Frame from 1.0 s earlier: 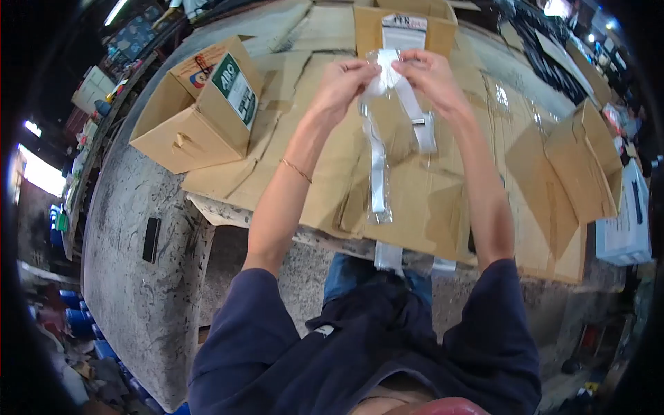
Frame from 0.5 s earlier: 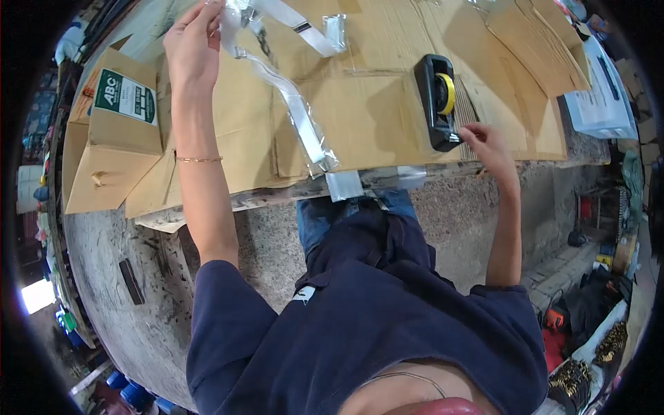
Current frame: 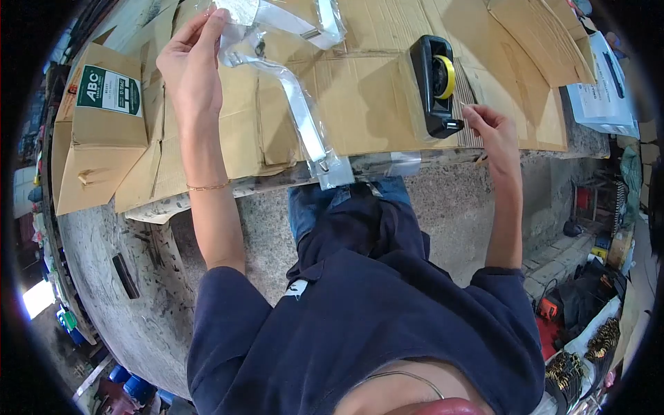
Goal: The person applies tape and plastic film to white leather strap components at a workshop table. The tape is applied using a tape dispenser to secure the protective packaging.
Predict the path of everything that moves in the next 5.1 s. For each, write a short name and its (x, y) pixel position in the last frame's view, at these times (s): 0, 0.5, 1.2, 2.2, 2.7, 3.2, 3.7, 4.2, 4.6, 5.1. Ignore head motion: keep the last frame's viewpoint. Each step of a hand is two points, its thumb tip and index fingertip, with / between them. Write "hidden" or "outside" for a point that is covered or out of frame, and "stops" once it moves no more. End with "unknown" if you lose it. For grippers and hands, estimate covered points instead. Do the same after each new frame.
white Y-shaped strap in clear plastic film: (254, 36) (267, 44) (276, 46) (281, 35) (282, 33) (287, 34) (290, 41) outside hidden hidden
left hand: (216, 18)/(215, 12) (241, 23)/(240, 17) (265, 31)/(266, 25) (270, 33)/(271, 27) (270, 37)/(268, 30) (274, 34)/(267, 28) (285, 40)/(278, 34) outside unknown
right hand: (466, 112)/(463, 109) (457, 144)/(457, 121) (288, 7)/outside (294, 31)/(296, 20) (294, 40)/(286, 22) (311, 24)/(299, 8) (293, 26)/(291, 22) unknown

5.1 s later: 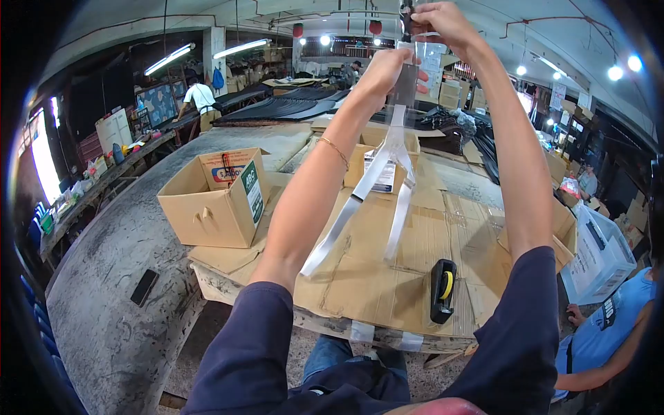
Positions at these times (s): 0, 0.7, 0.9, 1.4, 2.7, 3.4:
white Y-shaped strap in clear plastic film: (395, 143) (435, 142) (465, 149) (531, 168) (555, 330) hidden
left hand: (413, 53)/(417, 64) (451, 124)/(451, 125) unknown
right hand: (413, 18)/(409, 22) (451, 30)/(456, 36) unknown

